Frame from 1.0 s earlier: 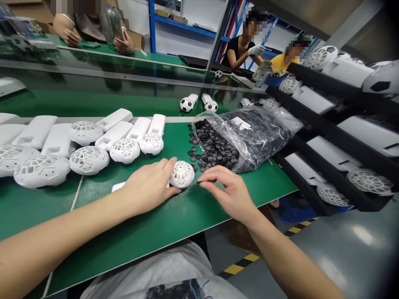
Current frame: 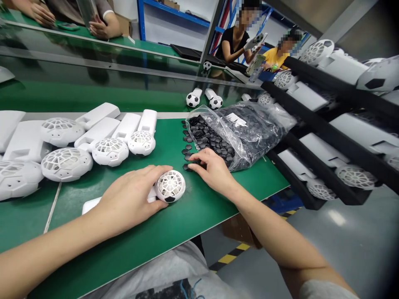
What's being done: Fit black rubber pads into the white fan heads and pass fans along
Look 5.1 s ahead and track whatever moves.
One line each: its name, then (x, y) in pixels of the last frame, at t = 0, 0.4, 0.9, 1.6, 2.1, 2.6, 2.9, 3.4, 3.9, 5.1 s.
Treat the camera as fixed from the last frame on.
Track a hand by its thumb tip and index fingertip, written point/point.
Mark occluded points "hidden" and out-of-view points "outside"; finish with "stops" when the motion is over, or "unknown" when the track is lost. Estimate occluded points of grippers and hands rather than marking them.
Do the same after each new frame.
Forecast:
white handheld fan: (156, 190) (145, 197) (128, 199) (138, 199) (141, 198) (167, 194) (160, 178) (158, 175) (160, 178) (140, 190)
black rubber pad: (170, 199) (156, 207) hidden hidden hidden hidden hidden hidden hidden hidden
black rubber pad: (186, 167) (184, 173) (173, 201) (170, 208) (169, 212) (153, 225) hidden hidden hidden hidden
black rubber pad: hidden hidden hidden hidden hidden (190, 168) (191, 175) (160, 203) (161, 203) (120, 220)
black rubber pad: hidden hidden hidden hidden hidden hidden hidden hidden (187, 156) (138, 210)
left hand: (164, 200)/(172, 172) (143, 200)/(167, 176) (170, 204)/(169, 203) (169, 216)/(162, 185) (167, 218)/(168, 194) (162, 225)/(182, 212) (160, 207)/(173, 190) (164, 206)/(172, 186) (158, 206)/(169, 184) (136, 214)/(140, 195)
right hand: (189, 167)/(188, 163) (186, 174)/(186, 176) (177, 203)/(173, 205) (173, 208)/(173, 208) (175, 200)/(180, 192) (191, 170)/(187, 170) (194, 179)/(188, 173) (164, 200)/(163, 205) (187, 160)/(186, 161) (136, 211)/(145, 206)

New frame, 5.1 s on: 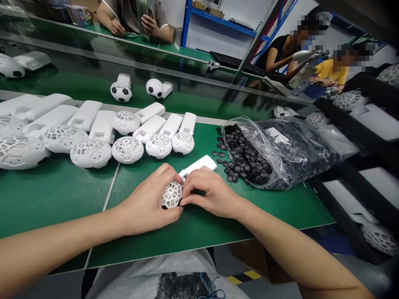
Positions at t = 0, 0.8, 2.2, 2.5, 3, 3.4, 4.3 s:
white handheld fan: (182, 184) (215, 93) hidden hidden hidden hidden hidden
white handheld fan: hidden hidden (189, 218) (180, 188) (184, 180) (184, 181) (186, 183)
black rubber pad: hidden (223, 160) (228, 169) (228, 170) (205, 190) (197, 192) (196, 195)
left hand: (177, 205)/(181, 189) (210, 107)/(210, 94) (197, 258)/(205, 209) (202, 200)/(193, 171) (194, 191)/(196, 161) (200, 194)/(198, 163) (191, 192)/(201, 168)
right hand: (180, 202)/(186, 200) (230, 159)/(228, 158) (238, 167)/(230, 166) (237, 173)/(229, 170) (214, 194)/(205, 190) (200, 192)/(201, 195) (222, 157)/(221, 154)

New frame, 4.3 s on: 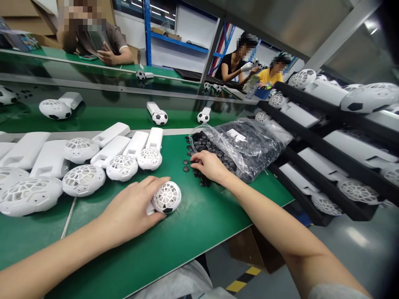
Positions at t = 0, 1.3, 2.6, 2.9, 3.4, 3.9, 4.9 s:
white handheld fan: (156, 201) (146, 210) (169, 210) stops
black rubber pad: (168, 210) (152, 227) hidden hidden hidden hidden hidden
black rubber pad: (191, 163) (169, 223) (161, 244) (161, 244) (162, 246) (158, 244) (153, 241)
black rubber pad: hidden hidden (188, 243) (181, 241) (180, 240) (178, 243) (172, 241)
left hand: (162, 209)/(171, 181) (170, 226)/(174, 203) (178, 253)/(185, 216) (179, 245)/(185, 219) (176, 243)/(187, 224) (170, 248)/(186, 225) (167, 252)/(181, 226)
right hand: (193, 165)/(191, 162) (170, 220)/(176, 201) (188, 243)/(188, 244) (182, 241)/(185, 242) (180, 239)/(187, 236) (180, 243)/(186, 239) (192, 166)/(189, 164)

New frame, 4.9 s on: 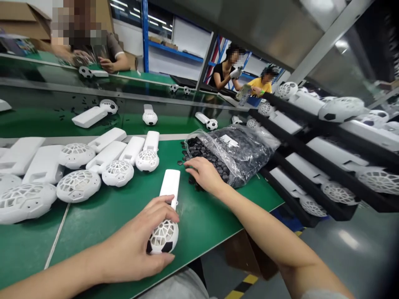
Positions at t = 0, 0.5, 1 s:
white handheld fan: (166, 218) (150, 205) (151, 204)
black rubber pad: (167, 247) (131, 232) (132, 229)
black rubber pad: hidden (181, 172) (150, 220)
left hand: (163, 258)/(177, 231) (133, 235)/(152, 206) (141, 231)/(153, 205)
right hand: (187, 172)/(184, 169) (183, 172)/(180, 172) (152, 220)/(153, 221)

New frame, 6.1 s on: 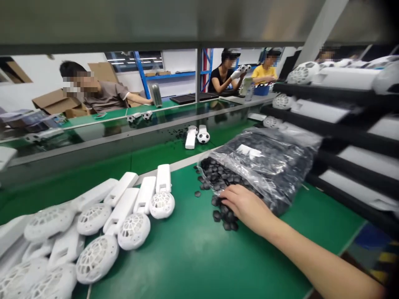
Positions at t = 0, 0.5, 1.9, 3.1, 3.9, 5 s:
white handheld fan: hidden hidden (177, 269) (175, 274) (172, 294) (200, 291)
black rubber pad: hidden hidden (200, 288) (195, 279) outside hidden
black rubber pad: hidden hidden hidden (196, 195) (208, 297) outside
right hand: (224, 200)/(220, 199) (225, 201)/(222, 201) (211, 292)/(200, 295) (198, 196)/(197, 193) outside/(210, 295) (223, 217)/(218, 217)

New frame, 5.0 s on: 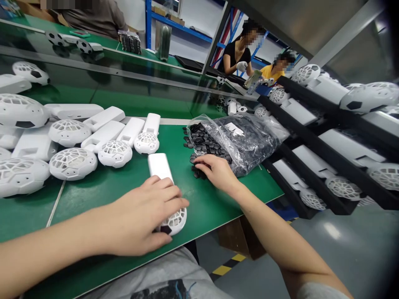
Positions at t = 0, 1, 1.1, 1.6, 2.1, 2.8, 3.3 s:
white handheld fan: (167, 198) (171, 179) (171, 179) (173, 178) (163, 179) stops
black rubber pad: (194, 162) (170, 207) (170, 205) (170, 202) (154, 202) (144, 200) hidden
black rubber pad: hidden hidden hidden hidden (194, 163) (159, 196) (159, 197)
left hand: (167, 230)/(188, 208) (173, 211)/(185, 182) (172, 208)/(185, 182) (169, 205)/(183, 175) (154, 203)/(167, 177) (161, 199)/(163, 182) (153, 200)/(163, 187)
right hand: (197, 165)/(193, 164) (178, 207)/(175, 209) (176, 203)/(176, 206) (189, 165)/(189, 164) (193, 164)/(195, 163) (163, 193)/(162, 197) (156, 198)/(165, 189)

